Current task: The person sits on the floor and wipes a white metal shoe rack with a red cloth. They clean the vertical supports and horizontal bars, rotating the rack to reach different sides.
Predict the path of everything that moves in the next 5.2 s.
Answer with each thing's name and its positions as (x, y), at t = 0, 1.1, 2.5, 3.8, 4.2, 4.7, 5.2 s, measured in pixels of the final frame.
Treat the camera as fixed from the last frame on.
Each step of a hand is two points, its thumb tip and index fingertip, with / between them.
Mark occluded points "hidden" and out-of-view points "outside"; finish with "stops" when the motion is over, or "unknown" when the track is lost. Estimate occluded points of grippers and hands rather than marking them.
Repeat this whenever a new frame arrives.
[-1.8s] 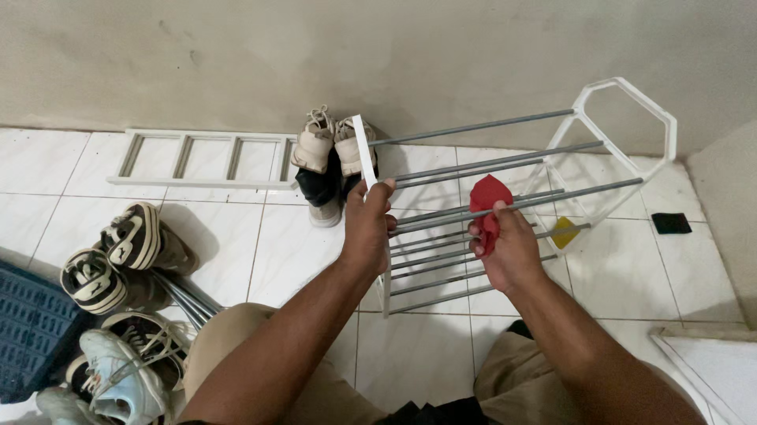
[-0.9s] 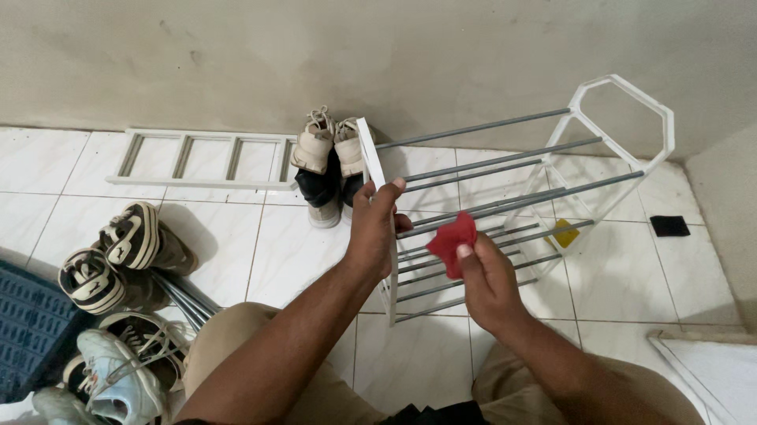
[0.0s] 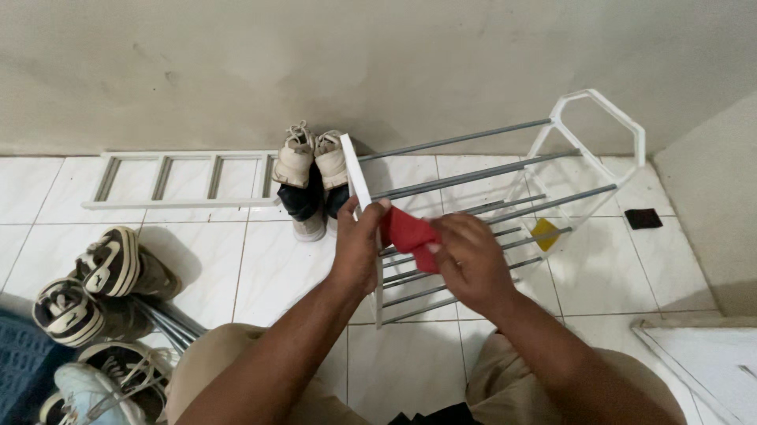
white shoe rack with gray bars: (485, 213) (504, 184) (470, 234) (465, 235) (465, 234) (468, 237) (465, 230)
red cloth: (410, 236) (592, 170) (428, 251) (424, 247) (430, 244) (430, 258) (431, 260)
gray metal rod: (503, 217) (534, 185) (455, 294) (455, 304) stops
left hand: (383, 202)/(365, 195) (370, 217)/(373, 199) (413, 214)/(399, 217) (411, 210)/(401, 196) (409, 207)/(399, 192) (418, 220)/(408, 202) (417, 223)/(406, 204)
right hand: (436, 245)/(432, 232) (619, 161)/(599, 149) (436, 237)/(423, 236) (433, 229)/(417, 225) (439, 230)/(433, 227) (440, 230)/(432, 216) (437, 222)/(414, 231)

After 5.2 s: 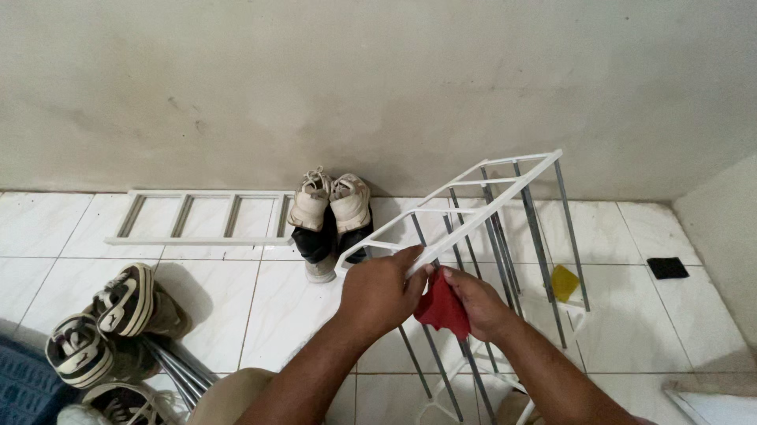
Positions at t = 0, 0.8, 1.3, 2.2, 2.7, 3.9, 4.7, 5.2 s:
white shoe rack with gray bars: (475, 281) (481, 278) (474, 274) (466, 261) (475, 279) (445, 290) (446, 303) (442, 303)
red cloth: (441, 307) (442, 314) (431, 316) (434, 313) (435, 311) (463, 350) (495, 344) (490, 343)
gray metal rod: (467, 352) (468, 355) (446, 363) (450, 344) (475, 356) (451, 316) (477, 316) (483, 302)
left hand: (428, 272)/(417, 252) (428, 272)/(420, 251) (431, 275)/(422, 254) (432, 273)/(420, 252) (424, 273)/(417, 250) (361, 230)/(356, 231) (352, 247)/(356, 230) (357, 240)/(356, 229)
right hand: (448, 269)/(425, 276) (443, 273)/(426, 277) (439, 277)/(437, 284) (434, 268)/(434, 276) (435, 268)/(420, 278) (453, 311)/(446, 327) (483, 296)/(480, 318) (482, 294)/(475, 318)

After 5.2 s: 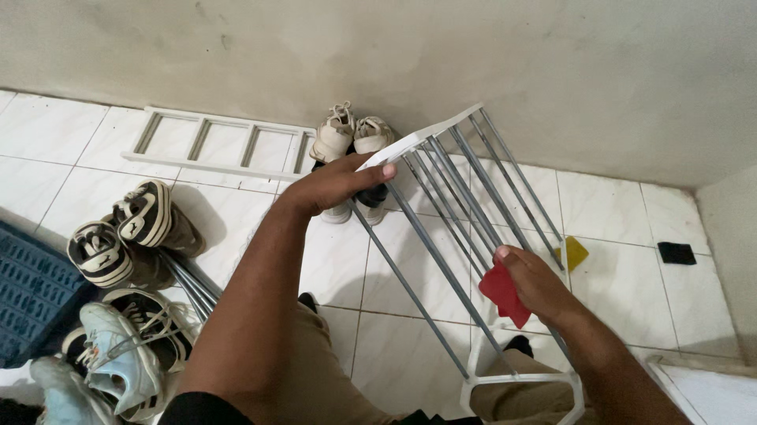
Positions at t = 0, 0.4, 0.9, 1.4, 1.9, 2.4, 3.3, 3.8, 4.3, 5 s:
white shoe rack with gray bars: (467, 246) (468, 248) (470, 264) (479, 266) (470, 274) (503, 245) (506, 258) (513, 249) (501, 259) (504, 263)
red cloth: (504, 293) (512, 263) (535, 309) (538, 304) (541, 298) (520, 256) (429, 214) (434, 224) (440, 234) hidden
gray metal rod: (503, 254) (525, 250) (537, 266) (551, 244) (535, 256) (539, 254) (542, 256) (543, 250) (546, 257) (550, 254)
left hand: (393, 171)/(388, 166) (407, 163)/(405, 175) (417, 170)/(404, 181) (413, 154)/(396, 182) (409, 163)/(407, 189) (397, 168)/(409, 178) (401, 169)/(397, 183) (398, 168)/(390, 179) (405, 176)/(396, 189) (402, 169)/(402, 184)
right hand: (504, 246)/(492, 269) (517, 242)/(526, 254) (525, 253)/(520, 282) (531, 237)/(546, 252) (526, 246)/(529, 277) (516, 248)/(535, 259) (434, 212)/(435, 187) (425, 193)/(442, 199) (428, 196)/(439, 213) (417, 193)/(437, 199)

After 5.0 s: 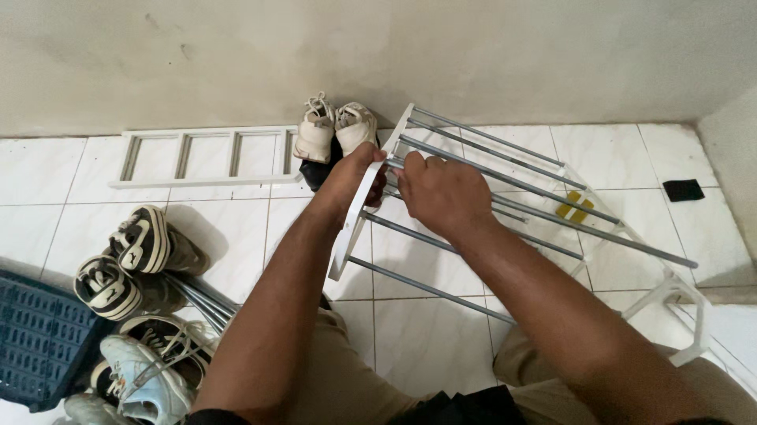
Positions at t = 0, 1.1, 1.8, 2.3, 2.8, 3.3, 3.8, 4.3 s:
white shoe rack with gray bars: (497, 230) (490, 236) (488, 228) (489, 222) (489, 227) (489, 227) (491, 226) (486, 217)
red cloth: hidden (437, 212) (426, 209) (414, 198) (436, 211) hidden hidden hidden
gray metal rod: (542, 214) (544, 221) (536, 210) (531, 209) (539, 212) (553, 184) (567, 163) (576, 158)
left hand: (377, 153)/(381, 168) (384, 155)/(389, 176) (382, 151)/(386, 171) (380, 147)/(388, 169) (381, 150)/(390, 169) (379, 151)/(385, 170) (378, 152)/(392, 167) (378, 151)/(396, 164)
right hand: (397, 175)/(418, 177) (401, 172)/(421, 195) (416, 186)/(423, 172) (420, 185)/(421, 174) (413, 173)/(421, 180) (421, 172)/(435, 171) (424, 167)/(442, 162) (426, 173)/(442, 167)

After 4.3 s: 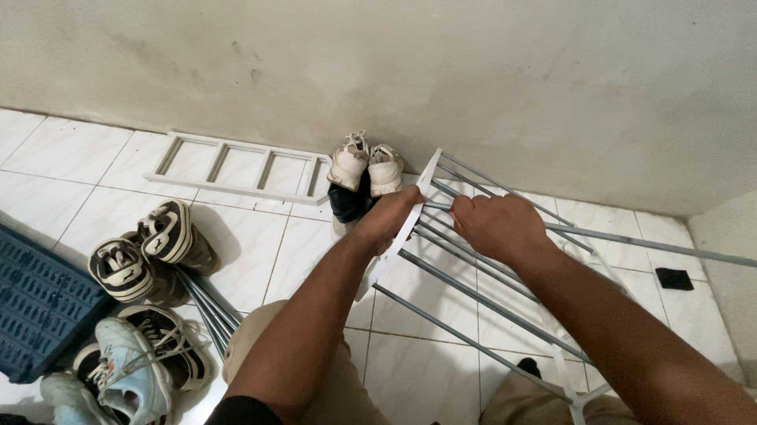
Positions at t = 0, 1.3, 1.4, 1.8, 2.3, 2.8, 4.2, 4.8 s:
white shoe rack with gray bars: (503, 272) (491, 282) (492, 283) (491, 281) (491, 283) (496, 280) (502, 283) (504, 287)
red cloth: hidden (464, 200) (459, 201) (446, 217) (459, 217) (496, 177) (446, 229) (447, 208)
gray metal rod: (591, 234) (547, 275) (548, 276) (547, 271) hidden hidden (543, 263) (572, 246)
left hand: (416, 194)/(429, 209) (439, 210)/(440, 197) (440, 214)/(441, 198) (437, 198)/(436, 203) (438, 191)/(433, 204) (437, 185)/(438, 187) (435, 195)/(436, 191) (430, 194)/(428, 189)
right hand: (456, 221)/(470, 220) (480, 173)/(474, 171) (475, 173)/(473, 169) (452, 241)/(447, 204) (488, 207)/(469, 202) (533, 152)/(522, 146) (448, 213)/(461, 219) (447, 213)/(467, 215)

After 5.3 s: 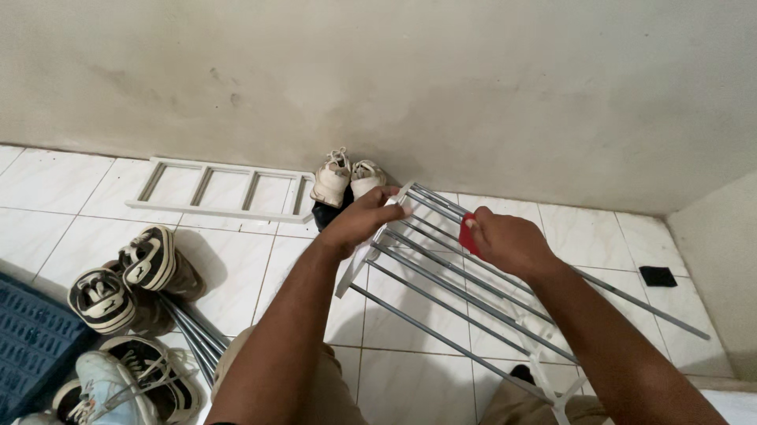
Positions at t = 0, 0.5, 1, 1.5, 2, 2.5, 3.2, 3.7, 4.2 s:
white shoe rack with gray bars: (467, 289) (475, 281) (492, 234) (499, 237) (511, 232) (519, 234) (504, 211) (505, 223) (506, 244)
red cloth: (468, 234) (507, 214) (517, 185) (629, 254) (434, 331) (406, 311) (405, 286) (399, 299) (397, 361)
gray metal rod: (556, 260) (563, 248) (550, 179) (603, 256) (446, 319) (414, 281) (411, 238) (414, 240) (418, 248)
left hand: (407, 210)/(397, 192) (390, 211)/(392, 198) (396, 202)/(396, 178) (402, 194)/(399, 175) (402, 192)/(400, 172) (407, 207)/(408, 182) (407, 216)/(408, 195) (407, 225)/(409, 202) (414, 223)/(416, 201)
right hand: (471, 221)/(480, 226) (515, 209)/(515, 201) (553, 193)/(558, 179) (695, 258)/(682, 233) (460, 355)/(445, 332) (421, 322)/(414, 314) (410, 303)/(407, 297) (403, 298)/(411, 309) (408, 353)/(405, 357)

